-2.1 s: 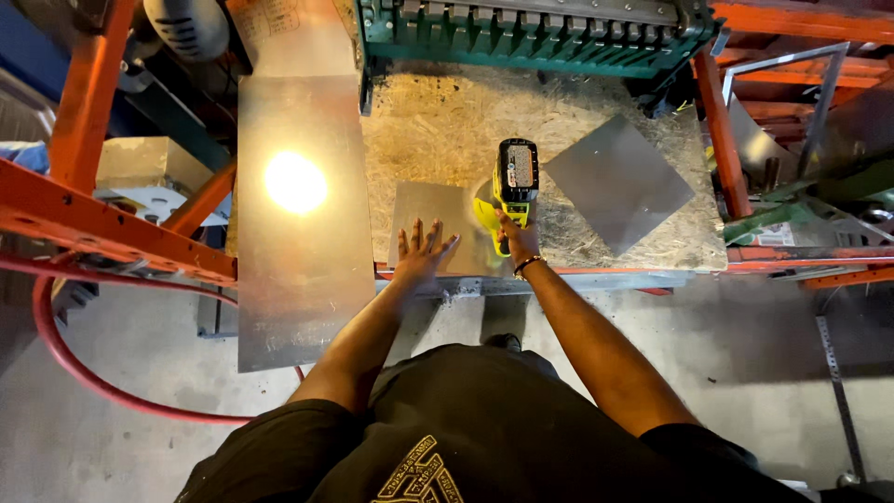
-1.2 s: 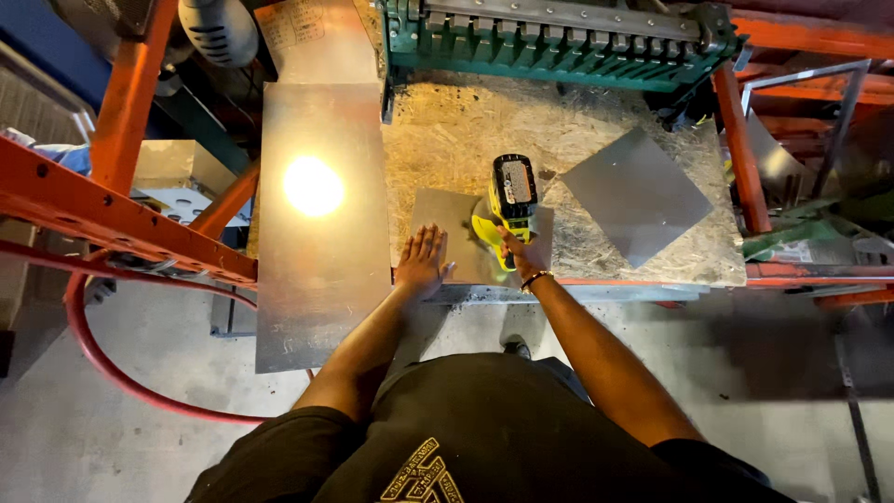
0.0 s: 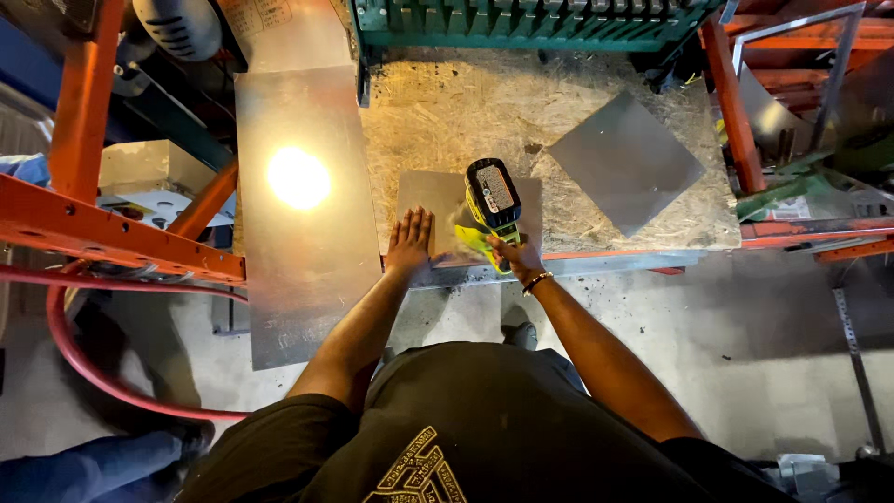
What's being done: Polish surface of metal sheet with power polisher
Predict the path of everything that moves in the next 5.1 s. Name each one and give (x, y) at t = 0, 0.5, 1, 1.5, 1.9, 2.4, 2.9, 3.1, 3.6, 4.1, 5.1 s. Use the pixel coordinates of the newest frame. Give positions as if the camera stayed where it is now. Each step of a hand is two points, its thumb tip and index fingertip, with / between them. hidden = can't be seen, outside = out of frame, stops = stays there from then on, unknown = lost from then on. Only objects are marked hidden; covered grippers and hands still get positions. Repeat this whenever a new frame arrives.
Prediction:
yellow-green cordless power polisher: (490, 212) (485, 219) (492, 217) (499, 214) (484, 215) (477, 199) (466, 187) (463, 185) (444, 182) (454, 184) (516, 184)
left hand: (446, 257)/(430, 212) (445, 255)/(429, 212) (447, 256)/(427, 212) (446, 257)/(426, 212) (450, 268)/(425, 214) (420, 255)/(426, 218) (426, 266)/(426, 220) (421, 262)/(427, 221) (427, 259)/(430, 235) (448, 308)/(436, 251) (455, 309)/(444, 249)
right hand: (485, 234)/(493, 246) (483, 242)/(494, 258) (488, 242)/(496, 253) (495, 239)/(501, 246) (478, 236)/(489, 254) (466, 219)/(482, 232) (458, 211)/(469, 230) (451, 208)/(458, 222) (428, 208)/(445, 231) (446, 211)/(461, 230) (504, 202)/(509, 209)

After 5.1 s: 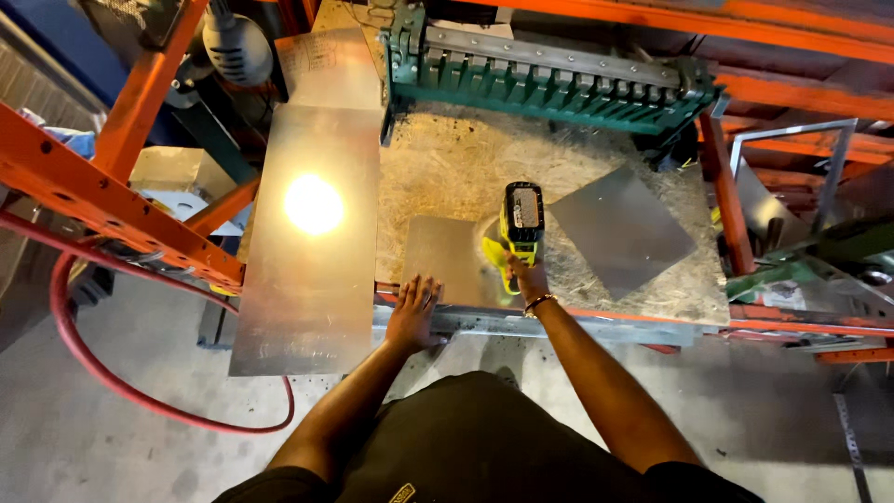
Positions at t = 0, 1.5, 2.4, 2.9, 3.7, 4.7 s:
yellow-green cordless power polisher: (517, 233) (444, 224) (526, 232) (521, 216) (461, 240) (445, 239)
left hand: (443, 344)/(441, 283) (443, 338)/(436, 290) (441, 338)/(434, 289) (440, 341)/(435, 289) (442, 323)/(444, 294) (448, 343)/(452, 303)
right hand: (503, 248)/(508, 256) (434, 245)/(444, 267) (515, 252)/(520, 261) (510, 229)/(519, 240) (453, 263)/(465, 277) (437, 262)/(444, 267)

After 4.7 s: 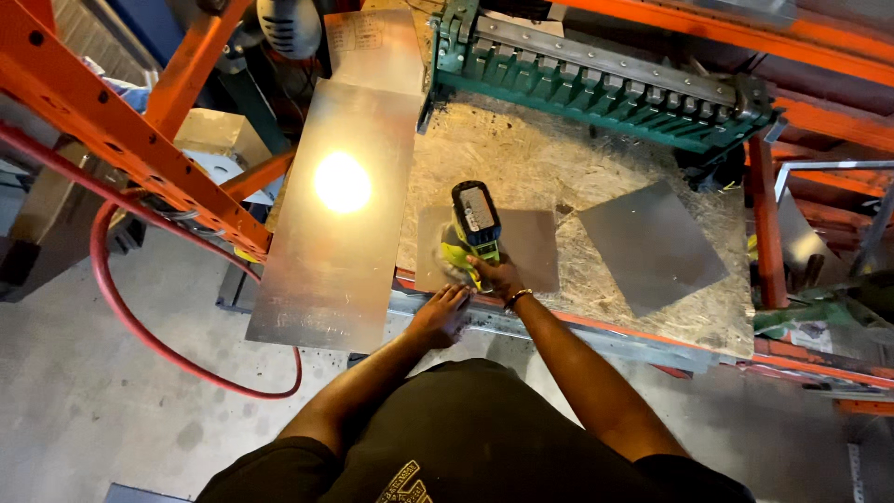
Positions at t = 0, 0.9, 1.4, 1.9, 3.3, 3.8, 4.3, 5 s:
yellow-green cordless power polisher: (472, 233) (486, 226) (463, 229) (464, 208) (530, 222) (480, 232) (441, 212) (466, 195)
left hand: (462, 336)/(471, 298) (485, 350)/(492, 299) (476, 355)/(485, 299) (467, 342)/(483, 300) (467, 354)/(481, 299) (463, 341)/(482, 303) (466, 324)/(479, 306) (462, 324)/(479, 298)
right hand: (461, 255)/(468, 260) (477, 248)/(487, 260) (457, 257)/(459, 256) (451, 229)/(461, 244) (519, 242)/(528, 243) (463, 246)/(476, 257) (427, 233)/(436, 250) (449, 212)/(457, 234)

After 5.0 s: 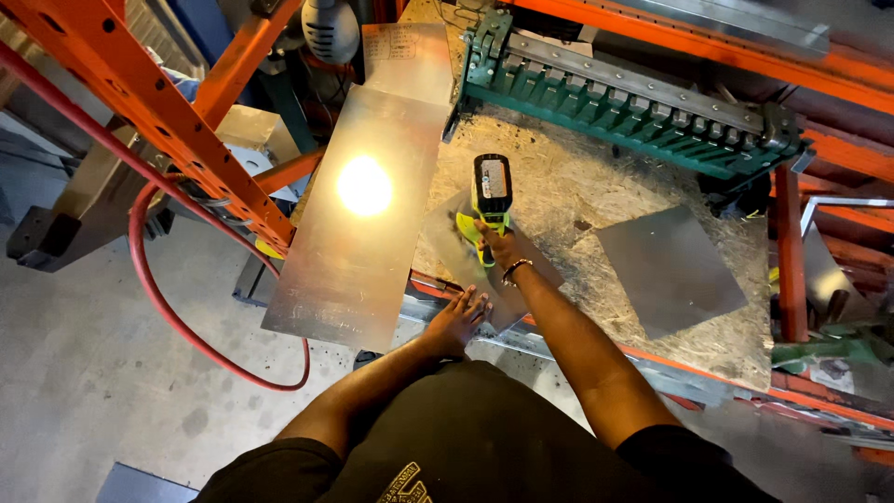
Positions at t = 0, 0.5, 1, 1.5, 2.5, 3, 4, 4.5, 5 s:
yellow-green cordless power polisher: (487, 207) (510, 234) (558, 253) (547, 231) (454, 242) (480, 244) (493, 253) (520, 272) (530, 290)
left hand: (475, 334)/(493, 308) (477, 337)/(494, 307) (482, 337)/(496, 307) (485, 370)/(500, 312) (491, 368)/(498, 314) (497, 363)/(500, 309) (448, 258)/(454, 237) (461, 263)/(454, 234) (467, 260)/(452, 234)
right hand: (470, 222)/(476, 244) (497, 250)/(504, 267) (543, 264)/(548, 288) (528, 241)/(532, 260) (450, 267)/(450, 267) (478, 268)/(478, 270) (494, 274)/(497, 280) (517, 293)/(522, 305) (523, 319)/(526, 332)

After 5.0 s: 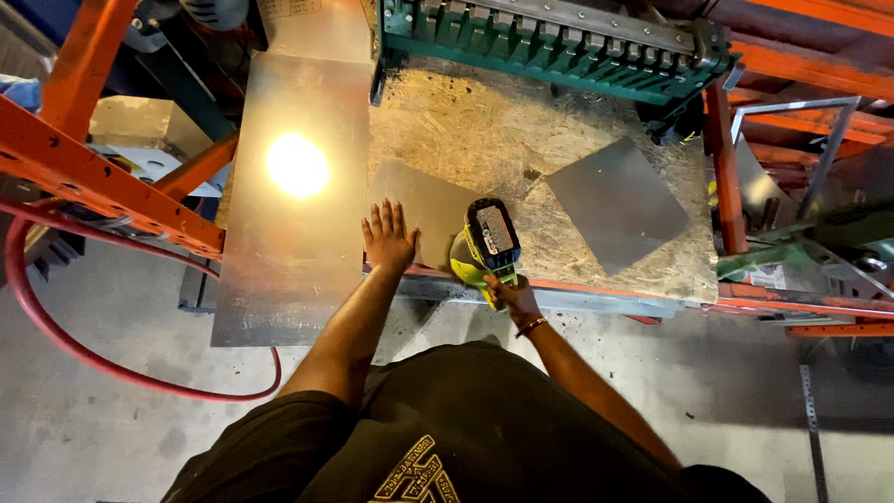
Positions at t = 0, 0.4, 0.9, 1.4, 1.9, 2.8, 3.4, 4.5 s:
yellow-green cordless power polisher: (487, 250) (508, 249) (531, 228) (513, 206) (498, 240) (510, 203) (506, 191) (548, 208)
small rectangular metal sheet: (439, 228) (444, 234) (451, 237) stops
left hand: (419, 229)/(398, 204) (442, 251)/(411, 220) (445, 262)/(440, 230) (448, 263)/(441, 229) (447, 259)/(441, 227) (448, 260)/(442, 225) (453, 270)/(446, 226) (451, 275)/(442, 226)
right hand: (485, 280)/(490, 292) (500, 271)/(506, 287) (519, 243)/(523, 265) (503, 219)/(508, 243) (490, 262)/(494, 278) (498, 217)/(503, 241) (491, 203)/(497, 225) (530, 216)/(527, 238)

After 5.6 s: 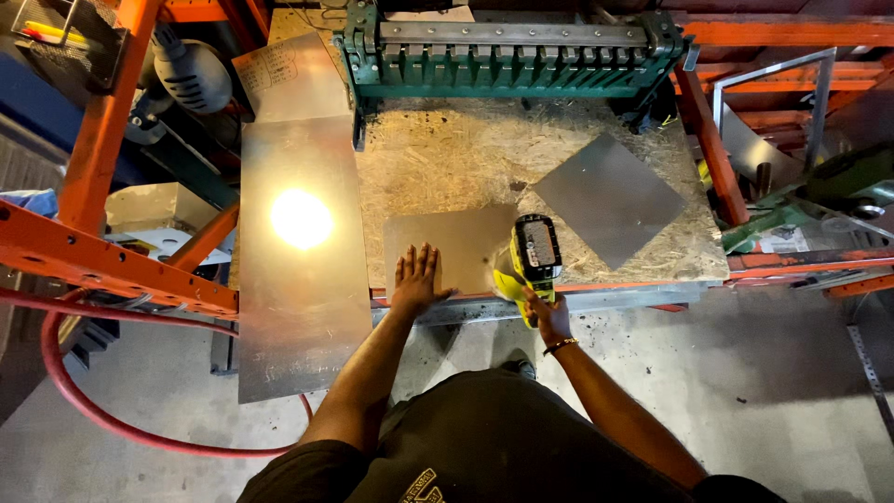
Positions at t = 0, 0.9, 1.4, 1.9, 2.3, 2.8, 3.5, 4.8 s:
yellow-green cordless power polisher: (529, 264) (497, 226) (494, 212) (489, 259) (475, 251) (457, 208) (496, 242) (438, 221)
left hand: (456, 293)/(436, 248) (452, 313)/(435, 257) (423, 296)/(434, 259) (424, 306)/(435, 257) (421, 298)/(434, 258) (419, 300)/(429, 261) (440, 293)/(432, 257) (422, 298)/(406, 278)
right hand: (520, 283)/(527, 301) (489, 242)/(501, 261) (484, 223)/(496, 243) (495, 286)/(499, 289) (479, 277)/(486, 282) (453, 227)/(463, 230) (495, 263)/(501, 273) (432, 237)/(444, 254)

